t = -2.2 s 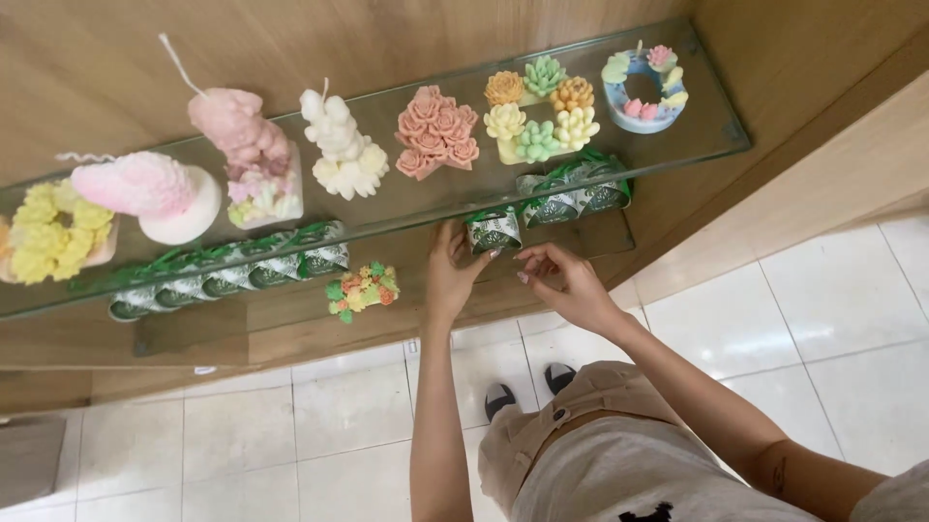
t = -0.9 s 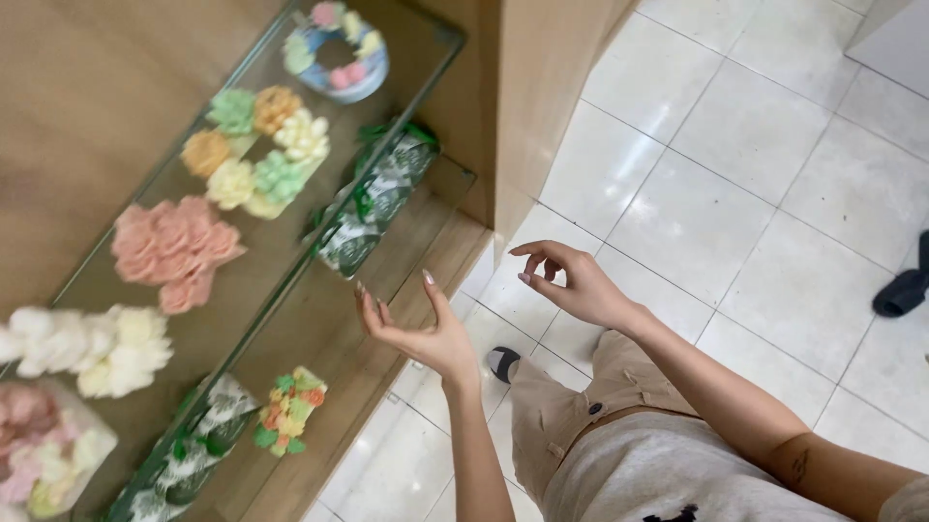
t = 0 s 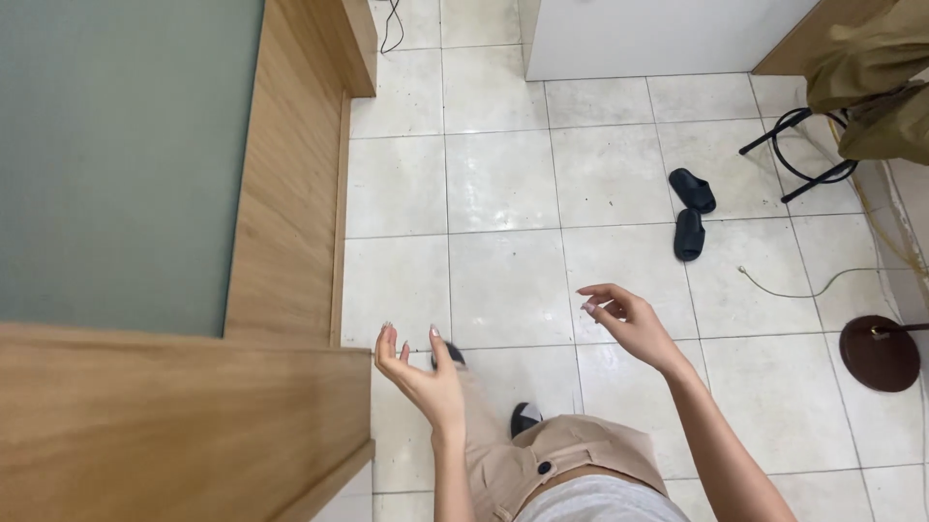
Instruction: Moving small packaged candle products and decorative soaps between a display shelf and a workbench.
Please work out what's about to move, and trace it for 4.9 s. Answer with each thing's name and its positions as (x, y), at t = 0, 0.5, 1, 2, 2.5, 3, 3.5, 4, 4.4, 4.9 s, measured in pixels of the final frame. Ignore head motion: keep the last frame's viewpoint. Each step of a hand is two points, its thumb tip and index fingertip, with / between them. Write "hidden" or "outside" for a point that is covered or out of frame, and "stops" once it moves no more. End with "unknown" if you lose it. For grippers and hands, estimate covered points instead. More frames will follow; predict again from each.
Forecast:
left hand: (431, 332)/(386, 326) (355, 91)/(324, 80) outside outside outside outside outside outside outside outside
right hand: (585, 308)/(579, 293) (484, 93)/(480, 90) outside outside outside outside outside outside outside outside

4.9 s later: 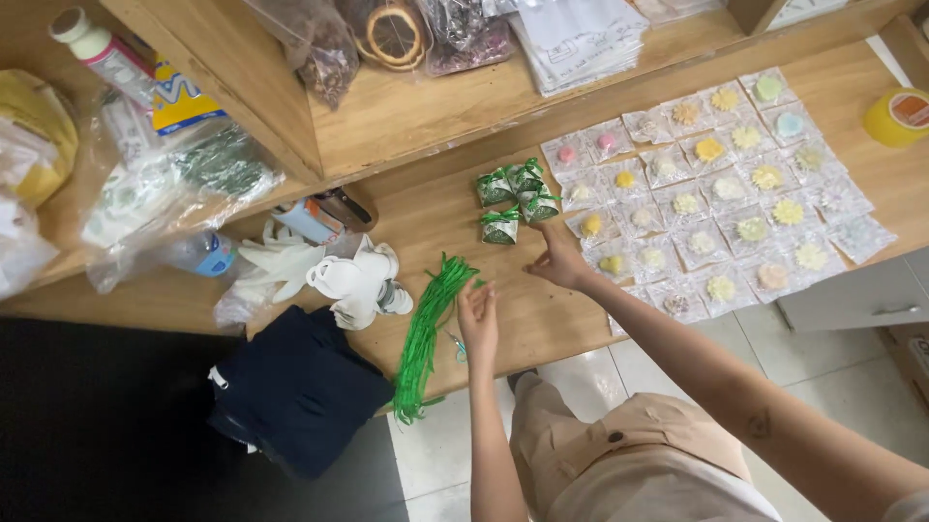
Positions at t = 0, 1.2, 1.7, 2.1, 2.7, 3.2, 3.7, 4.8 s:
green and white gift box with ribbon: (499, 225) (571, 191) outside outside outside outside outside hidden
left hand: (495, 294)/(480, 278) (535, 237)/(524, 212) (872, 464)/(910, 384) outside outside outside outside unknown
right hand: (526, 272)/(533, 225) (575, 215)/(603, 149) outside outside outside outside unknown

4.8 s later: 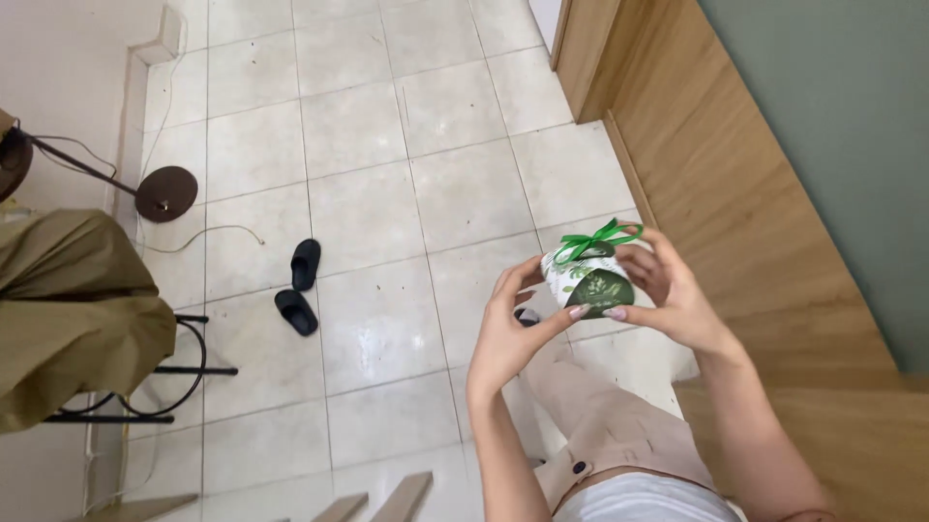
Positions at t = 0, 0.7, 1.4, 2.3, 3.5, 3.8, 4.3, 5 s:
green and white gift box with ribbon: (588, 278) (468, 83) outside outside outside outside outside hidden
left hand: (579, 316)/(545, 257) (463, 109)/(446, 94) outside outside outside outside outside outside
right hand: (613, 317)/(622, 229) (474, 49)/(463, 17) outside outside outside outside outside outside

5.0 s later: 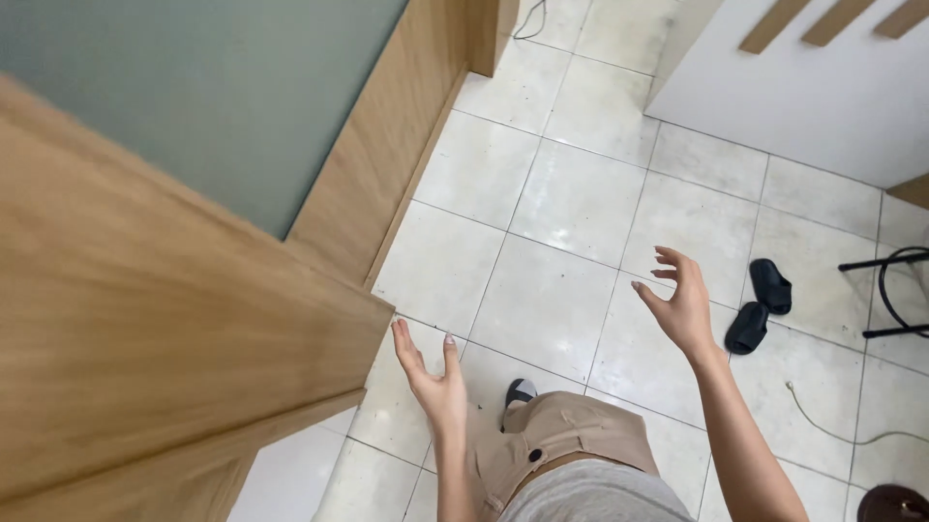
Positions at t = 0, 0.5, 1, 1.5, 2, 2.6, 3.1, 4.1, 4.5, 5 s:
left hand: (449, 342)/(393, 322) (465, 130)/(431, 114) outside outside outside outside outside outside outside outside
right hand: (632, 286)/(656, 249) (599, 149)/(604, 131) outside outside outside outside outside outside outside outside

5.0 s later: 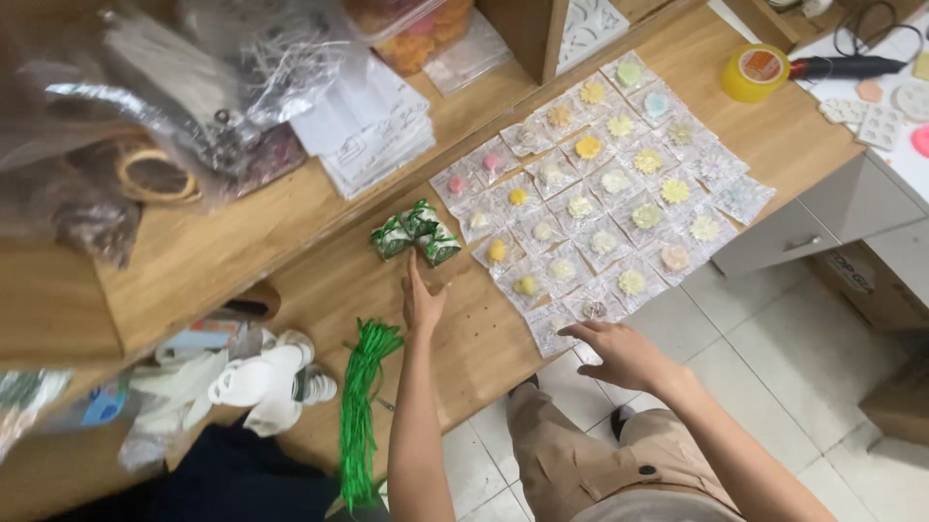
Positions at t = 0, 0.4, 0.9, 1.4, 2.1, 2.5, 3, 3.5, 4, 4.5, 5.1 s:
green and white gift box with ribbon: (438, 246) (447, 245) (589, 307) outside outside outside outside outside outside outside outside
left hand: (452, 288)/(412, 252) (450, 264)/(424, 238) (601, 339)/(569, 303) outside outside outside outside outside outside outside outside
right hand: (585, 375)/(561, 332) (632, 382)/(620, 340) (774, 505)/(781, 453) outside outside outside outside outside outside outside outside

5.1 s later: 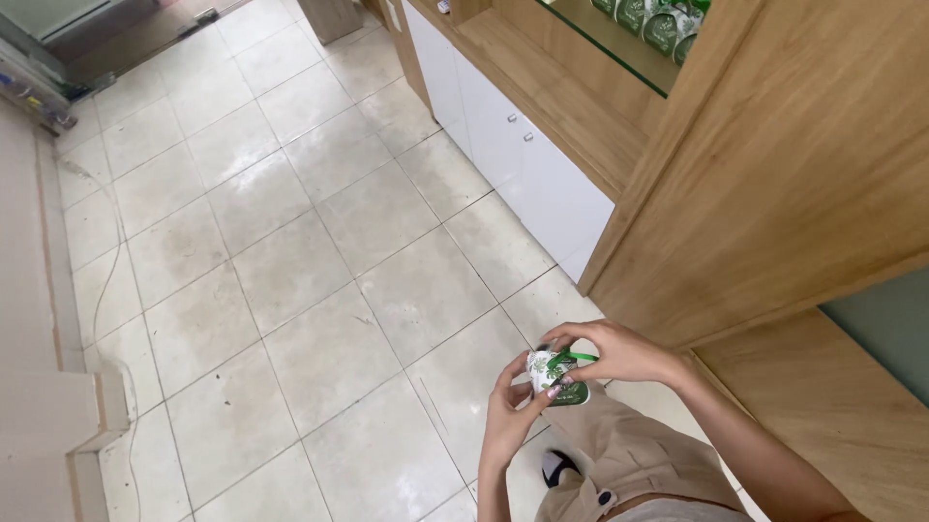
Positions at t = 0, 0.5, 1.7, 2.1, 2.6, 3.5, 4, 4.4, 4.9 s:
green and white gift box with ribbon: (559, 377) (510, 130) outside stops
left hand: (553, 392)/(529, 353) (484, 186)/(466, 168) (494, 22)/(509, 14) outside outside outside stops
right hand: (570, 383)/(542, 341) (518, 132)/(511, 107) outside outside outside outside outside stops

